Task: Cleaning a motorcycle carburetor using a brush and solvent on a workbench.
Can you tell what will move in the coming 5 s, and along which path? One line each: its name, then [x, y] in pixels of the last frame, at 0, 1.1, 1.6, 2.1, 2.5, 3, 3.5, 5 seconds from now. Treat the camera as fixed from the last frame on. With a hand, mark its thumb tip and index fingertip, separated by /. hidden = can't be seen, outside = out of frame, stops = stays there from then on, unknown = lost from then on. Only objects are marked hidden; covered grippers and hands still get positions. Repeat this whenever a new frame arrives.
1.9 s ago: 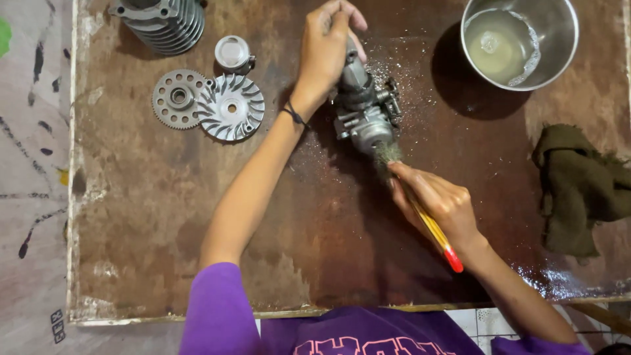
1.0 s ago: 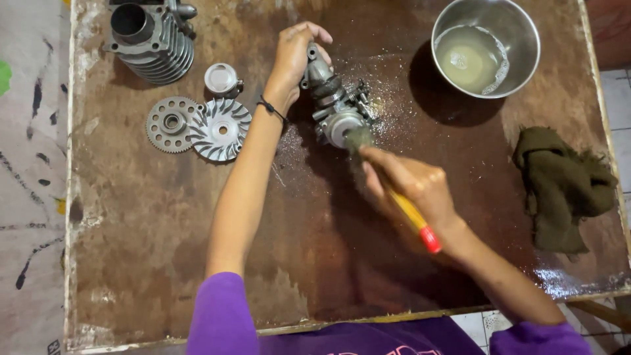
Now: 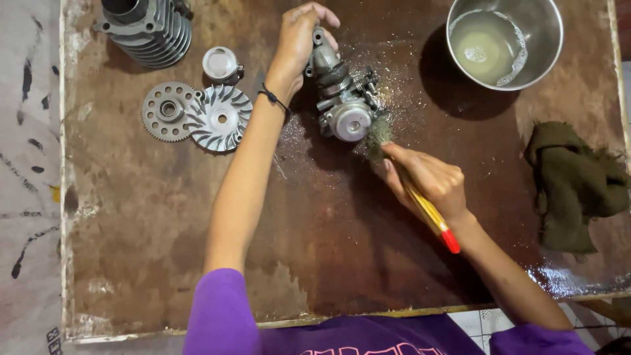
gray metal carburetor: [343, 96] [345, 94] [343, 94] [344, 95] [343, 96] [340, 95] [342, 91] [352, 82]
yellow paintbrush with red tip: [413, 193] [460, 112] [422, 144] [432, 158] [426, 157] [406, 112] [382, 103] [396, 180]
left hand: [320, 9]/[332, 21] [315, 16]/[329, 22] [317, 11]/[330, 23] outside/[324, 9] [350, 23]/[332, 33] [335, 18]/[332, 24] [326, 10]/[328, 17] [317, 12]/[314, 11]
right hand: [390, 162]/[390, 147] [438, 79]/[432, 65] [397, 120]/[398, 104] [398, 140]/[395, 128] [394, 139]/[390, 127] [368, 94]/[364, 71] [350, 84]/[348, 68] [375, 153]/[370, 140]

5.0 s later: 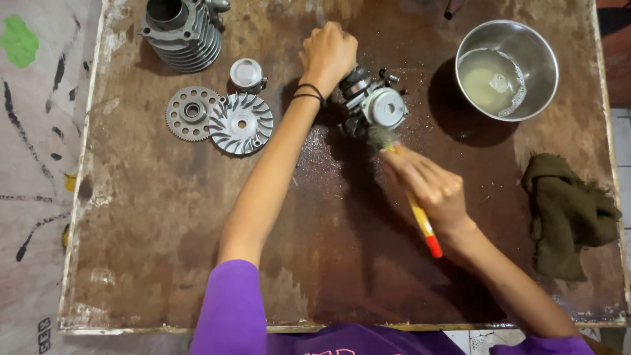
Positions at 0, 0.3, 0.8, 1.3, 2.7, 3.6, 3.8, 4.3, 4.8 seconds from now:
gray metal carburetor: [368, 101] [368, 95] [366, 79] stops
yellow paintbrush with red tip: [409, 192] [421, 176] [426, 150] [435, 109] [451, 103] [397, 135] [413, 139] [415, 152] [433, 128]
left hand: [343, 35]/[339, 34] [351, 23]/[352, 31] [368, 52]/[354, 60] [360, 53]/[348, 71] [360, 54]/[351, 66] [354, 49]/[346, 68] [353, 52]/[347, 68] stops
right hand: [391, 166]/[388, 153] [405, 149]/[403, 138] [403, 120]/[404, 108] [412, 84]/[408, 80] [431, 85]/[415, 89] [378, 106]/[381, 85] [389, 116]/[389, 96] [389, 129]/[391, 114] [403, 102]/[402, 84]

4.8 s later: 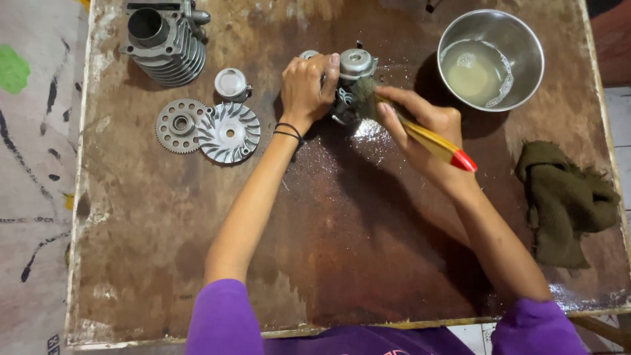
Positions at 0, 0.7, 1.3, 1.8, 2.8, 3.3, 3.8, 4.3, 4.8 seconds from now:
gray metal carburetor: [350, 87] [353, 85] [352, 85] [354, 88] [341, 90] [308, 81] [312, 90] [318, 90] [302, 86]
yellow paintbrush with red tip: [414, 129] [381, 135] [404, 128] [407, 137] [438, 140] [384, 153] [416, 107] [398, 129] [412, 116]
left hand: [335, 58]/[332, 70] [332, 58]/[329, 73] [336, 58]/[334, 71] [349, 61]/[334, 64] [342, 46]/[331, 50] [287, 35]/[285, 46] [288, 47]/[285, 57] [286, 51]/[286, 60] [274, 42]/[275, 54]
right hand: [382, 105]/[380, 88] [361, 121]/[353, 106] [374, 108]/[377, 90] [376, 120]/[375, 106] [406, 115]/[407, 99] [353, 133]/[349, 118] [376, 79]/[372, 65] [362, 104]/[356, 95] [372, 99]/[363, 88]

